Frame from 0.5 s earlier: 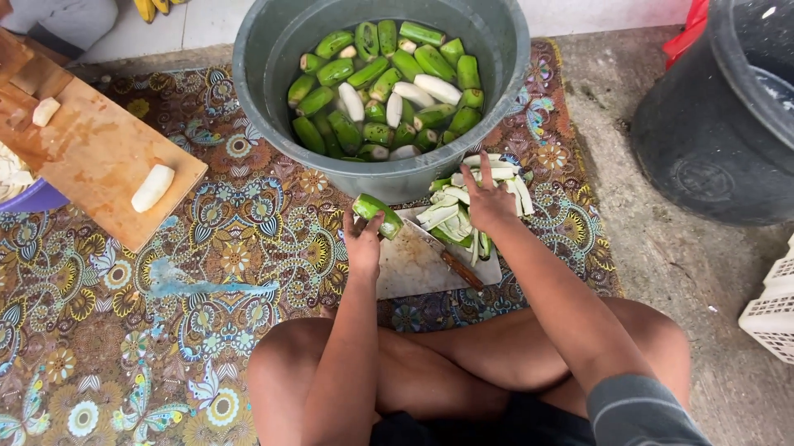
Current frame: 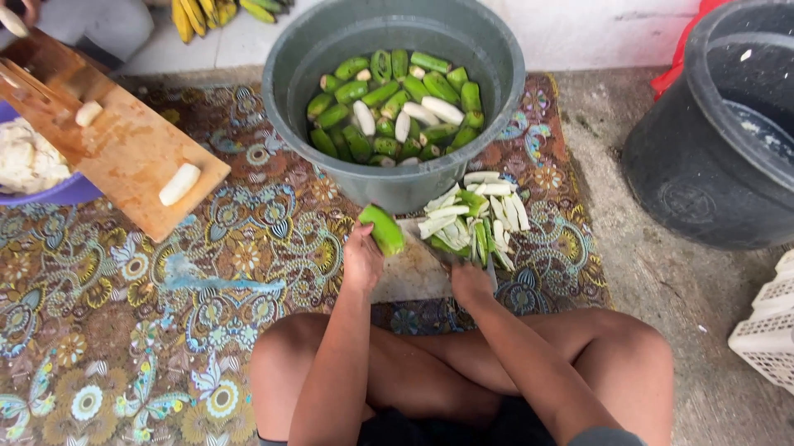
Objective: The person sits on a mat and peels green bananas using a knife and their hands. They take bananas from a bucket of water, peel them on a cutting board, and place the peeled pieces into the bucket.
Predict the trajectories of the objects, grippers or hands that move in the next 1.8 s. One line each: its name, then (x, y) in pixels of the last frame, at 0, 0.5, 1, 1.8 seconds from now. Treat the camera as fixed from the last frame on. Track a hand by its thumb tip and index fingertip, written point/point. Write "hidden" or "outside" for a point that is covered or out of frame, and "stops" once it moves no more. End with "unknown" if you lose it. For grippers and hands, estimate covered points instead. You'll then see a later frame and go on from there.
green unpeeled banana: (382, 229) (369, 230) (377, 232) (403, 237)
knife with wooden handle: (473, 256) (467, 254) (457, 253) (457, 248)
left hand: (374, 224)/(372, 206) (381, 217)/(370, 210) (371, 218)/(376, 210) (403, 236)/(391, 213)
right hand: (453, 280)/(457, 266) (467, 264)/(474, 261) (462, 269)/(469, 264) (459, 275)/(470, 268)

